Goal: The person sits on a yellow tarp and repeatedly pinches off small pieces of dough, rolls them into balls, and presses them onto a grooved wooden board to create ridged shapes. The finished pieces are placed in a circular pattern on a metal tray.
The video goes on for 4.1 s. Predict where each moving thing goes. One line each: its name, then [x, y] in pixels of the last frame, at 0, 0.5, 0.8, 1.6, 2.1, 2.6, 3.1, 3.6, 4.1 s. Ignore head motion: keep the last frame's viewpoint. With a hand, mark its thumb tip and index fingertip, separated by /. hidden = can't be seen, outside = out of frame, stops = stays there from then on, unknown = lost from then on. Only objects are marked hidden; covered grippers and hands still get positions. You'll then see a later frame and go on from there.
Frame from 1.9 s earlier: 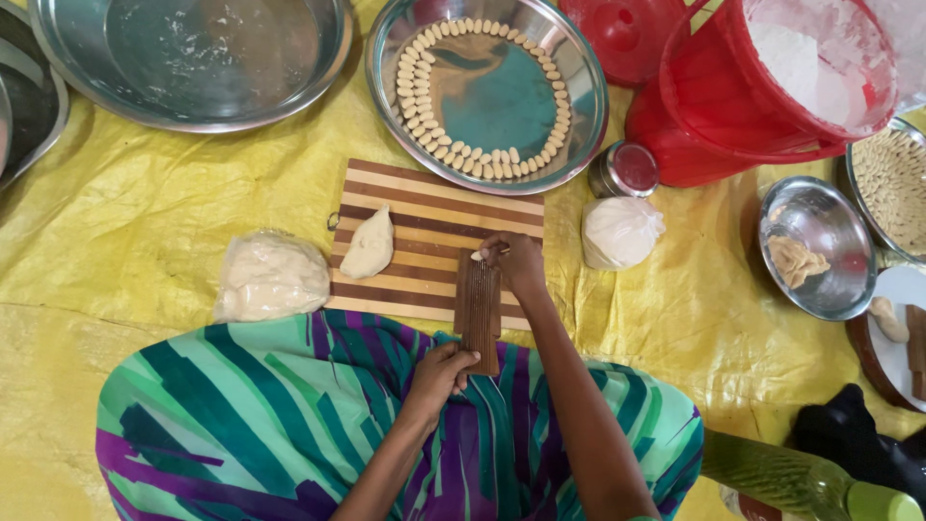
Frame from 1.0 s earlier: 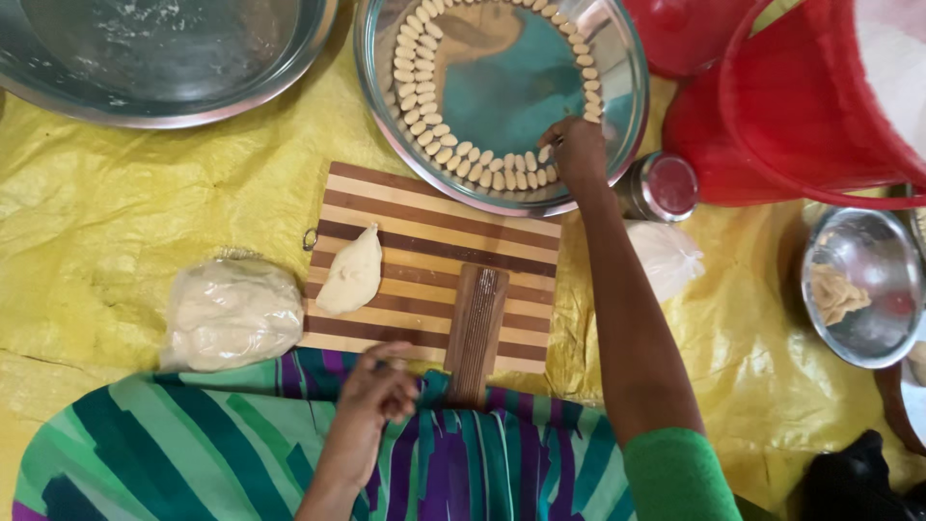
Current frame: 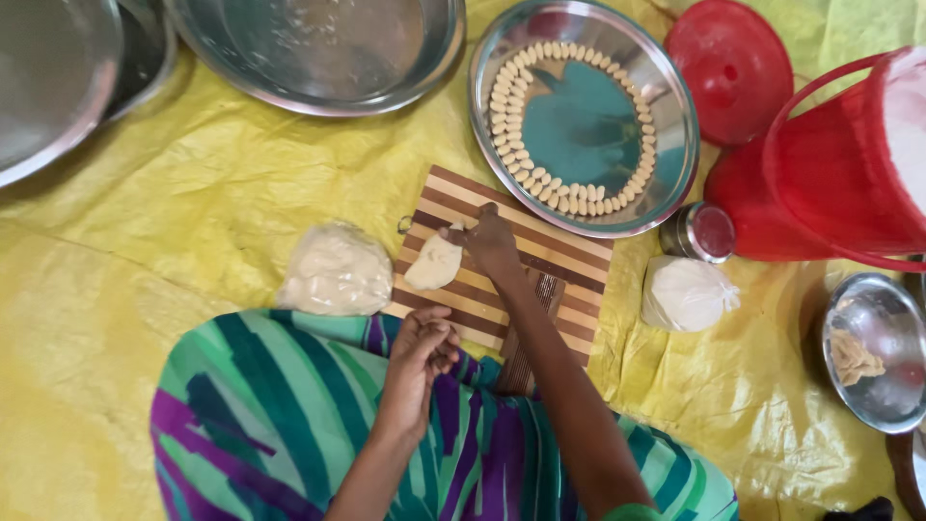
large piece of dough: [435, 260] [432, 260] [433, 291] outside outside outside outside outside outside
left hand: [443, 325]/[447, 314] [362, 316]/[369, 299] [375, 313]/[368, 287] [575, 446]/[564, 386] [589, 454]/[592, 452] [593, 476]/[598, 468] [586, 475]/[583, 466] [586, 480]/[588, 472] [586, 497]/[562, 419]
right hand: [443, 234]/[480, 223] [429, 231]/[462, 234] [435, 265]/[452, 256] [687, 405]/[644, 401] [738, 503]/[697, 520] outside/[678, 498] outside/[661, 494] outside/[644, 508] [679, 479]/[611, 419]

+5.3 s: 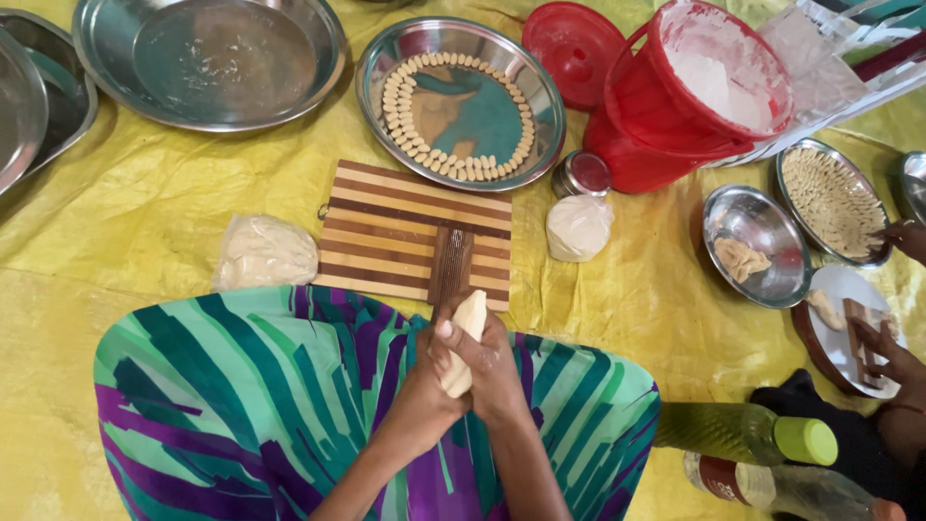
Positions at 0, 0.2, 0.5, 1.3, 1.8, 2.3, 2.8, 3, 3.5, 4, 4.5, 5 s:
large piece of dough: [463, 344] [465, 346] [462, 350] [467, 338] [476, 341] [483, 356] [476, 395] [427, 424] outside [364, 514] [350, 514] [345, 509]
left hand: [478, 395]/[446, 327] [469, 398]/[439, 324] [477, 408]/[468, 372] [466, 402]/[451, 348] [474, 405]/[456, 340] [488, 401]/[481, 359] [495, 425]/[490, 366] [447, 439]/[468, 423] [426, 510]/[441, 501] [418, 499]/[421, 494] [406, 481]/[413, 484] [404, 481]/[407, 489]
right hand: [442, 326]/[443, 324] [462, 302]/[462, 320] [457, 325]/[449, 327] [461, 297]/[461, 316] [478, 300]/[471, 316] [480, 313]/[477, 330] [520, 312]/[499, 347] [450, 366]/[428, 372] [433, 505]/[424, 489] [430, 496]/[426, 489] [423, 499]/[409, 473] [411, 485]/[401, 464]

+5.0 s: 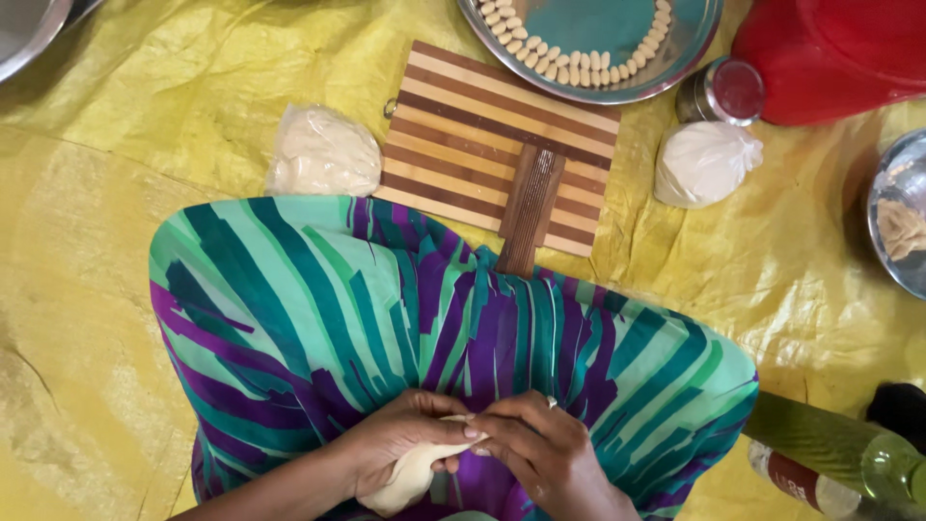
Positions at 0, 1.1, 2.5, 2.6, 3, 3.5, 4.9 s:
large piece of dough: [414, 469] [453, 114] [465, 126] stops
small dough piece: hidden [575, 226] [471, 253] hidden hidden hidden [570, 381]
left hand: [474, 430]/[475, 434] [450, 166]/[445, 146] [474, 260]/[469, 246] [438, 242]/[433, 230] [367, 194]/[384, 199] [414, 244]/[472, 197] [496, 206]/[478, 207]
right hand: [483, 442]/[476, 420] [569, 236]/[570, 219] [505, 246]/[509, 240] [504, 201]/[513, 196] [455, 162]/[455, 159] [417, 237]/[456, 141] [586, 383]/[570, 358]

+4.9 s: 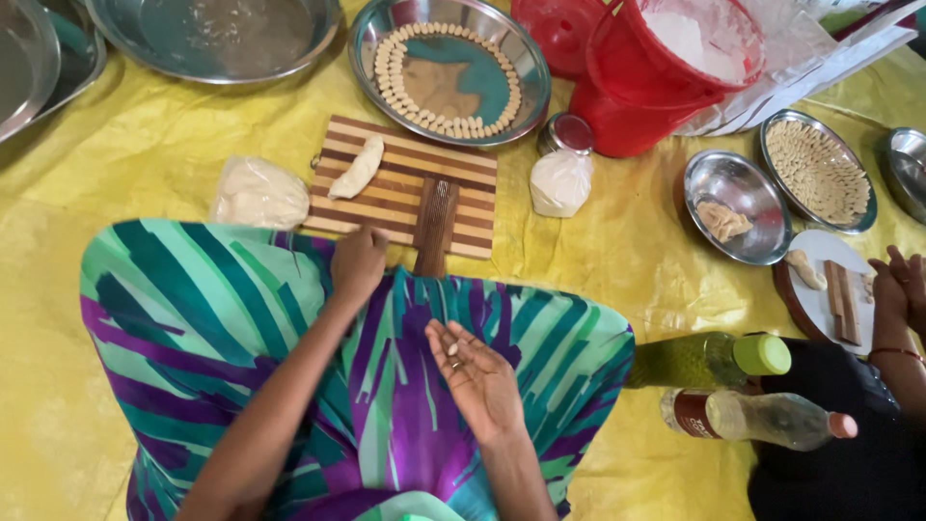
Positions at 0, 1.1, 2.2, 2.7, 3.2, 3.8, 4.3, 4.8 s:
grooved wooden paddle: [435, 227] [435, 227] [430, 238] [428, 235] [429, 237] [434, 245] [445, 259] [443, 260]
small dough piece: [453, 349] [483, 239] [445, 251] [451, 239] [447, 232] [442, 226] [504, 154] hidden
left hand: [388, 233]/[379, 240] [431, 300]/[424, 297] [435, 291]/[432, 301] [434, 290]/[429, 301] [435, 295]/[431, 308] [439, 306]/[435, 319] [437, 319]/[423, 335] [434, 312]/[420, 330]
right hand: [463, 346]/[452, 332] [482, 239]/[479, 235] [443, 256]/[457, 238] [453, 233]/[465, 226] [448, 242]/[458, 236] [440, 226]/[448, 221] [506, 150]/[505, 145] [504, 163]/[503, 159]

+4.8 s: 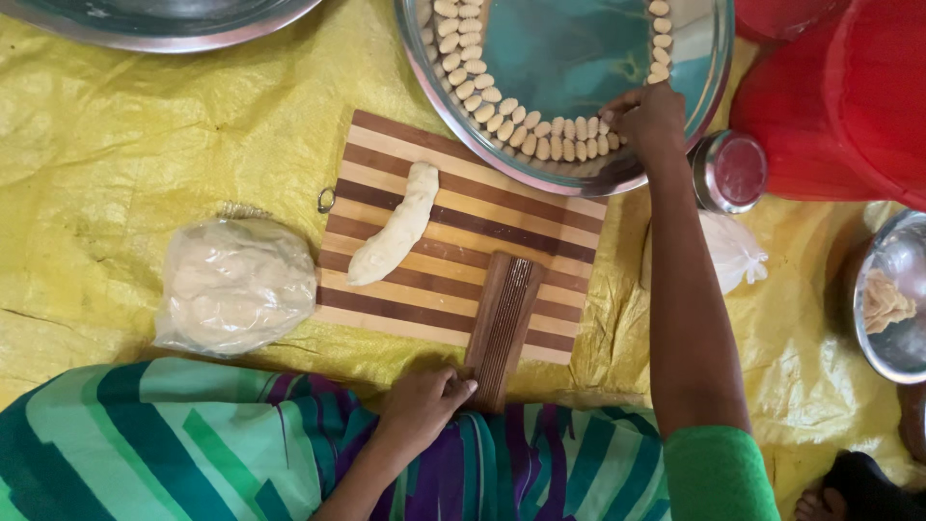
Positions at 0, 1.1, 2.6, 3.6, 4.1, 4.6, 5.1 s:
large piece of dough: [399, 229] [405, 291] [416, 405] [413, 409] [411, 410] [415, 390] [417, 246]
small dough piece: hidden hidden hidden hidden hidden [472, 359] [535, 315]
left hand: [475, 386]/[452, 396] [340, 314]/[346, 301] [462, 383]/[460, 366] [452, 388]/[451, 373] [452, 374]/[447, 364] [449, 360]/[450, 347] [416, 307]/[424, 291]
right hand: [607, 117]/[609, 109] [424, 313]/[418, 288] [465, 396]/[468, 385] [483, 405]/[469, 392] [463, 394]/[460, 380] [489, 362]/[485, 355] [539, 331]/[546, 311]

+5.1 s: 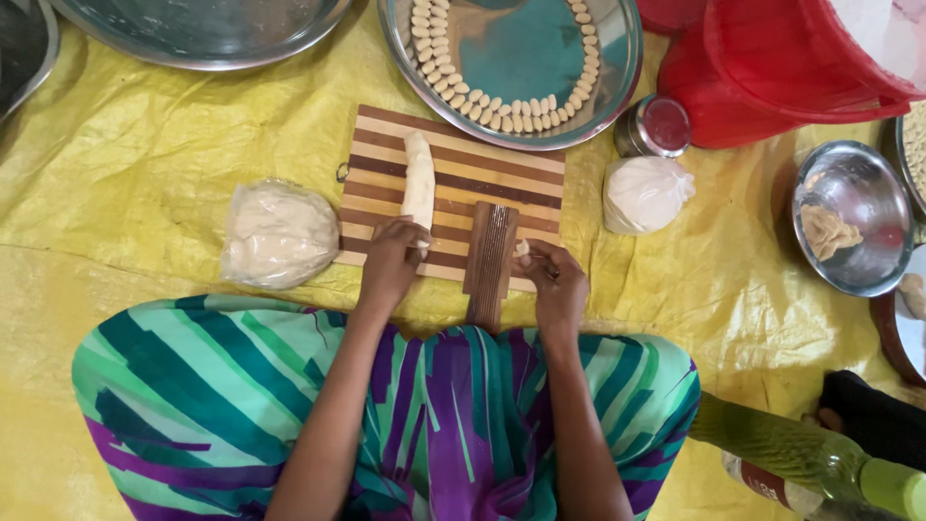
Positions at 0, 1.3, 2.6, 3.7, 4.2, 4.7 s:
large piece of dough: [418, 188] [435, 203] stops
small dough piece: [521, 249] hidden hidden hidden [531, 288] [537, 279]
left hand: [425, 249]/[430, 234] [341, 275]/[416, 235] [354, 282]/[441, 250] [513, 299]/[514, 231] [543, 380]/[553, 345] [432, 322]/[426, 311]
right hand: [525, 260]/[530, 246] [406, 407]/[400, 349] [406, 397]/[402, 347] [497, 336]/[491, 318] [539, 286]/[532, 277] [543, 284]/[536, 269]

